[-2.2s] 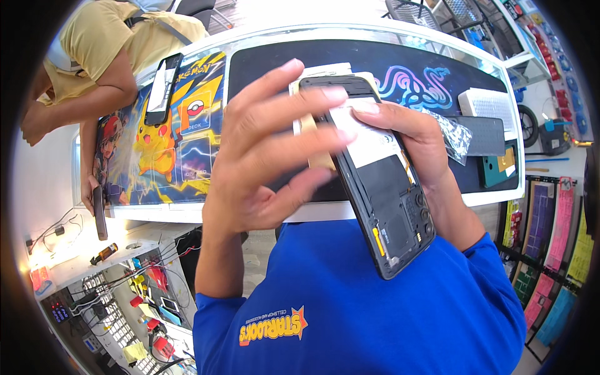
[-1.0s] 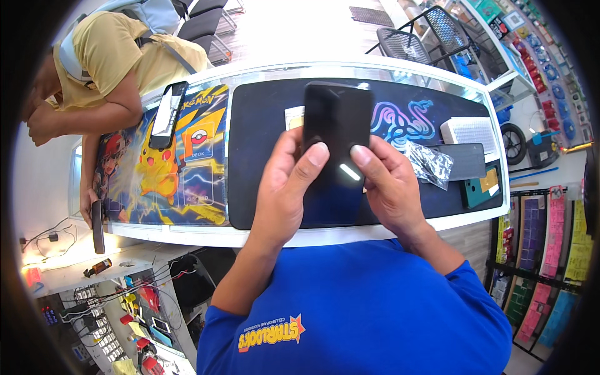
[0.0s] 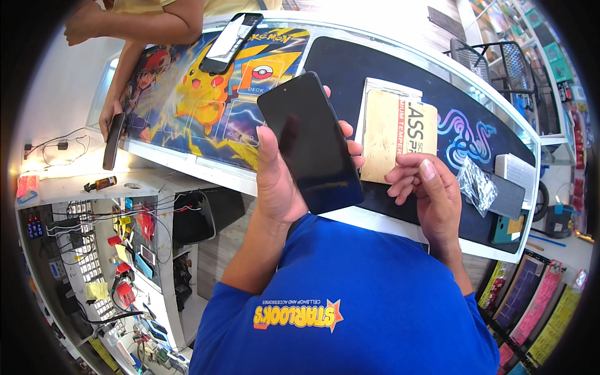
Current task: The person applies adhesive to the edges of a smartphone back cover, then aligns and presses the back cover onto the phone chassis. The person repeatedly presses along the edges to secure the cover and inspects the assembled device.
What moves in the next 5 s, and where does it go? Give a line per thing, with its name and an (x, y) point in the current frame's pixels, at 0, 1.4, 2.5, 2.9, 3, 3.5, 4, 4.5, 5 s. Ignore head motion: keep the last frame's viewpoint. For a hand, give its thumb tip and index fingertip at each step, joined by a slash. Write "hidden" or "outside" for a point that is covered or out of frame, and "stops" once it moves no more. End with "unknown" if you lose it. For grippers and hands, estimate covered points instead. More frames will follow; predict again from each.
black smartphone chassis: (310, 143) (338, 136) (365, 175) (387, 175) (415, 185) (434, 186) (410, 165) (365, 154) (339, 172)
phone display panel with silver back: (310, 143) (336, 136) (365, 178) (382, 184) (414, 190) (433, 191) (410, 165) (365, 154) (339, 172)
left hand: (236, 133)/(319, 91) (322, 120)/(353, 94) (346, 184)/(339, 152) (399, 197)/(405, 144) (404, 203)/(410, 161) (419, 202)/(426, 172) (400, 146)/(399, 119) (342, 112)/(390, 109) (337, 142)/(381, 132)
right hand: (426, 162)/(398, 159) (374, 179)/(363, 161) (395, 199)/(387, 173) (394, 206)/(395, 179) (405, 203)/(408, 181) (420, 199)/(425, 179) (421, 169)/(411, 145) (400, 165)/(379, 165) (425, 172)/(402, 169)

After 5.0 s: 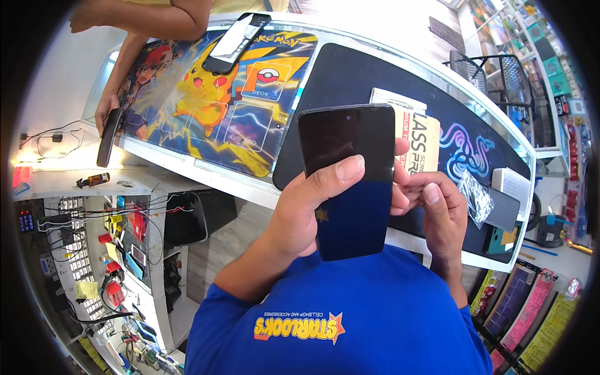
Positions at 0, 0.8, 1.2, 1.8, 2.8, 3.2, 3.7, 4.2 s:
black smartphone chassis: (349, 183) (358, 187) (392, 154) (370, 132) (382, 134) (386, 131) (407, 151) (423, 167)
phone display panel with silver back: (349, 183) (358, 187) (392, 154) hidden (363, 133) (366, 129) (392, 141) (412, 157)
left hand: (352, 154)/(389, 144) (368, 160)/(396, 159) (400, 130)/(412, 119) (294, 96)/(363, 70) (376, 136)/(365, 92) (395, 145)/(363, 86) (429, 170)/(381, 85) (453, 180)/(409, 89)
right hand: (429, 185)/(405, 181) (421, 178)/(402, 171) (439, 163)/(371, 159) (368, 175)/(387, 112) (379, 196)/(403, 127) (382, 197)/(407, 122) (426, 126)/(418, 103) (435, 124)/(437, 113)

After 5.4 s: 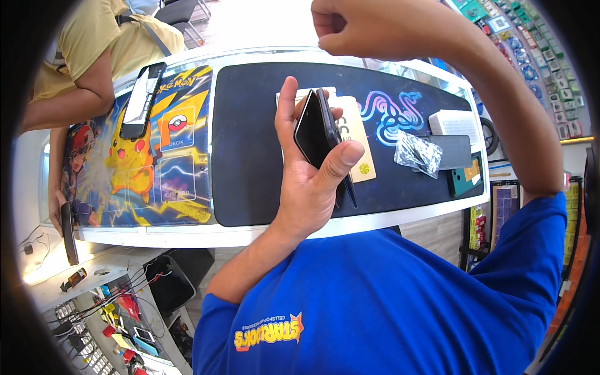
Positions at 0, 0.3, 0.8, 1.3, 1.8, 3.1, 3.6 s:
black smartphone chassis: (335, 141) (316, 126) (370, 138) (354, 156) (320, 155) (326, 157) (326, 157)
phone display panel with silver back: (314, 134) (300, 126) (363, 137) (340, 153) (296, 143) (225, 170) (221, 171)
left hand: (359, 146)/(291, 84) (357, 147)/(280, 69) (382, 165)/(371, 86) (374, 178)/(375, 106) (334, 153)/(246, 77) (184, 193)/(190, 118) (174, 207)/(203, 110)
right hand: (340, 42)/(348, 42) (363, 104)/(367, 101) (394, 121)/(357, 127) (377, 136)/(358, 140) (380, 146)/(365, 136) (299, 212)/(297, 185) (270, 198)/(274, 173)

